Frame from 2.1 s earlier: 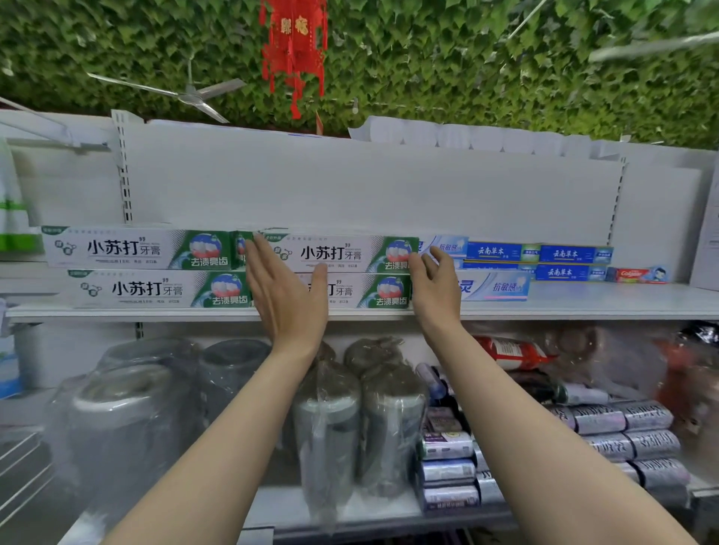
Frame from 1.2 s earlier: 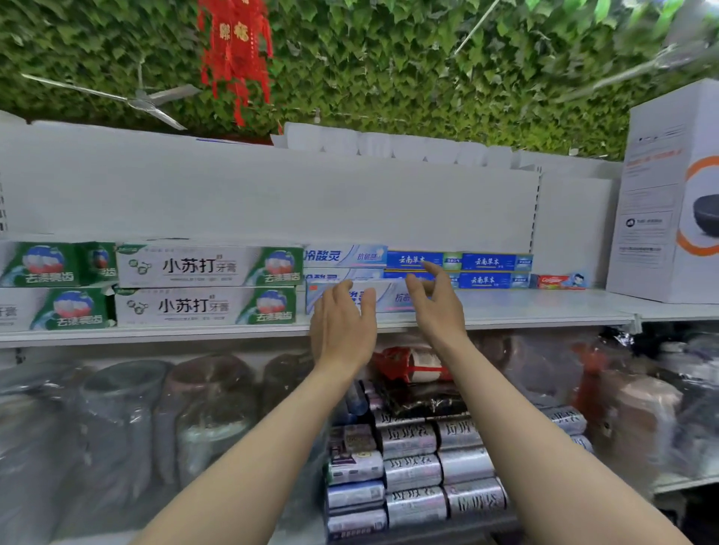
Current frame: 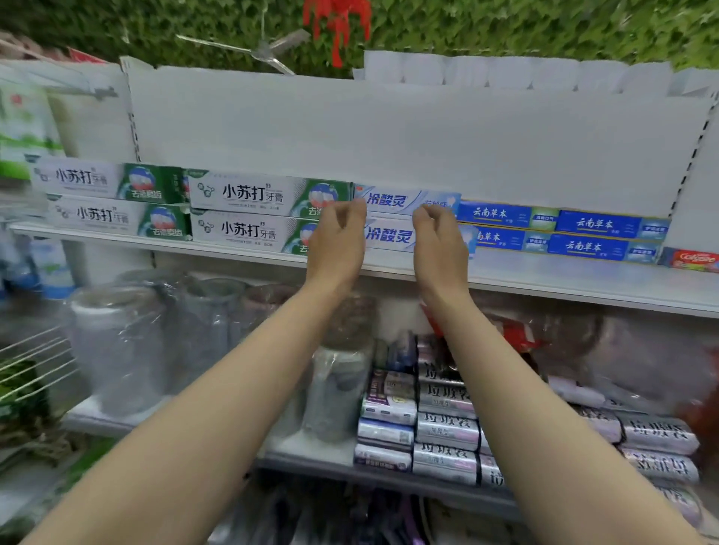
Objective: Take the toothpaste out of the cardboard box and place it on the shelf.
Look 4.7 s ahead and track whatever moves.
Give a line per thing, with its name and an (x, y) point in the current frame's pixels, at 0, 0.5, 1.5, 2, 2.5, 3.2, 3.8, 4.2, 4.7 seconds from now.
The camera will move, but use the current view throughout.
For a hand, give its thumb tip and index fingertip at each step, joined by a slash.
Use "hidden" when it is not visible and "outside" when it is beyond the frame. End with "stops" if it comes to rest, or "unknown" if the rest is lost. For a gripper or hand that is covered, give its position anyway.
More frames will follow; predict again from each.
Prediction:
left hand: (360, 195)/(362, 209) (139, 286)/(143, 296) outside outside outside outside outside outside outside
right hand: (421, 210)/(418, 206) (183, 284)/(180, 293) (121, 543)/outside outside outside outside outside outside outside

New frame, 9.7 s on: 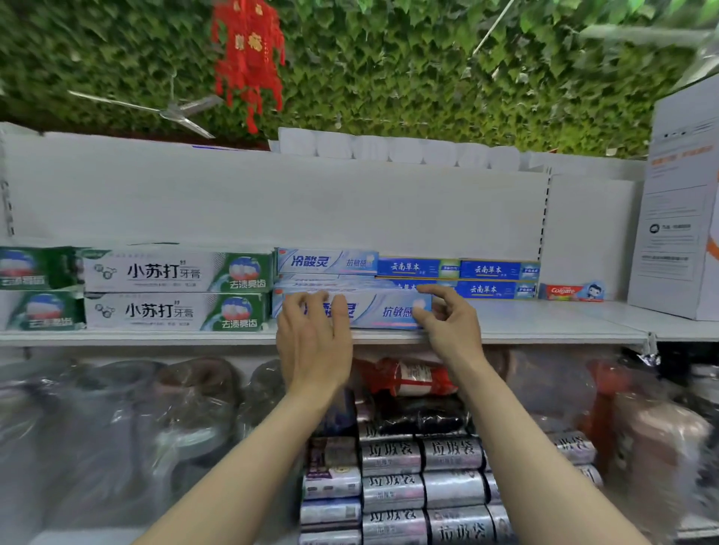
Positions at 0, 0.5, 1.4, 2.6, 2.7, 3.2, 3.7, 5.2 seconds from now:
light blue toothpaste box: (355, 309) (340, 308) (332, 303) (298, 309) stops
left hand: (335, 298)/(326, 301) (328, 305)/(321, 305) (326, 293)/(314, 307) outside outside outside outside outside
right hand: (412, 309)/(414, 292) (397, 307)/(399, 283) (380, 299)/(384, 282) outside outside outside outside outside

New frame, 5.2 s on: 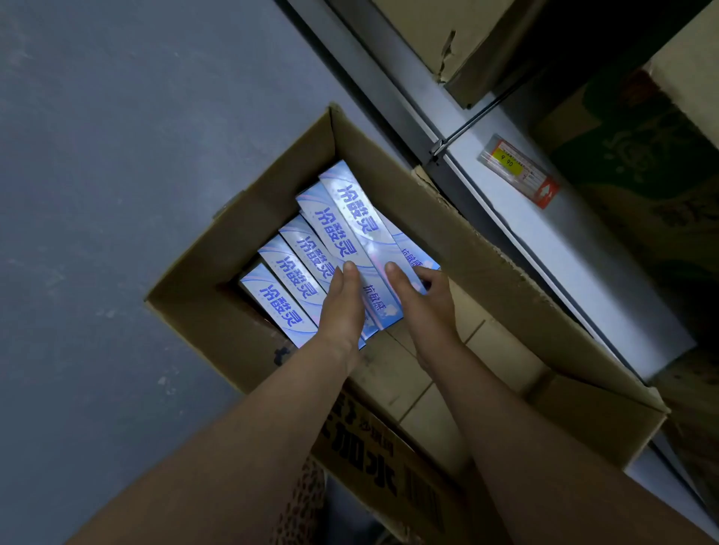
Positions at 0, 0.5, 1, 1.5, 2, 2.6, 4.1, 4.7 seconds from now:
light blue toothpaste box: (338, 245) (346, 264) (362, 307) hidden hidden hidden hidden hidden
light blue toothpaste box: (368, 238) (379, 238) (507, 250) hidden hidden hidden hidden hidden
left hand: (351, 256)/(346, 264) (338, 270)/(353, 290) (367, 304)/(385, 315) unknown
right hand: (383, 263)/(402, 274) (374, 292)/(395, 279) (551, 322)/(555, 329) unknown

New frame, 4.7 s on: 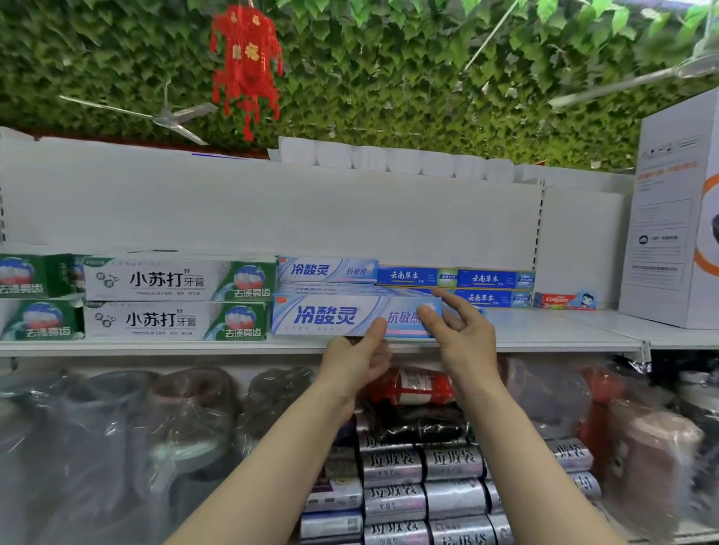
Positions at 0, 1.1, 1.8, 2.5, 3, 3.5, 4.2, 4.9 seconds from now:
light blue toothpaste box: (356, 315) (336, 315) (336, 311) (347, 312) (347, 312) (347, 312) hidden hidden
light blue toothpaste box: (433, 301) (433, 301) (433, 301) (439, 316) (464, 286) (349, 324) (350, 322) (318, 328)
left hand: (382, 320)/(384, 331) (331, 309)/(323, 325) (340, 300)/(318, 313) (392, 301)/(401, 314) (384, 315)/(367, 302) (336, 336)/(314, 323) (333, 335)/(309, 320) outside/(44, 459)
right hand: (418, 311)/(430, 291) (396, 316)/(404, 302) (380, 310)/(384, 298) (457, 314)/(477, 301) (514, 309)/(536, 292) (408, 317)/(428, 298) (392, 336)/(404, 314) (95, 442)/(88, 460)

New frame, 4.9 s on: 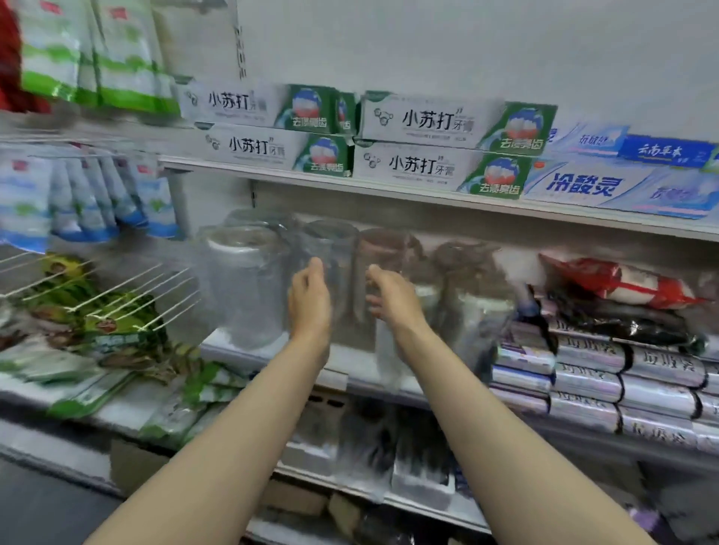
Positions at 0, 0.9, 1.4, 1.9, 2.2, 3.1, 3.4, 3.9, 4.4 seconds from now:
light blue toothpaste box: hidden outside outside outside outside outside outside (171, 491) (301, 349)
light blue toothpaste box: hidden hidden outside outside outside outside (212, 524) (241, 441) (448, 288)
left hand: (317, 254)/(331, 269) (188, 544)/outside outside outside outside outside outside (189, 485)/(208, 474) (347, 351)/(354, 333)
right hand: (368, 265)/(362, 277) (243, 514)/(244, 532) outside outside outside outside (238, 525)/(239, 542) (280, 447)/(278, 461) (525, 312)/(506, 344)

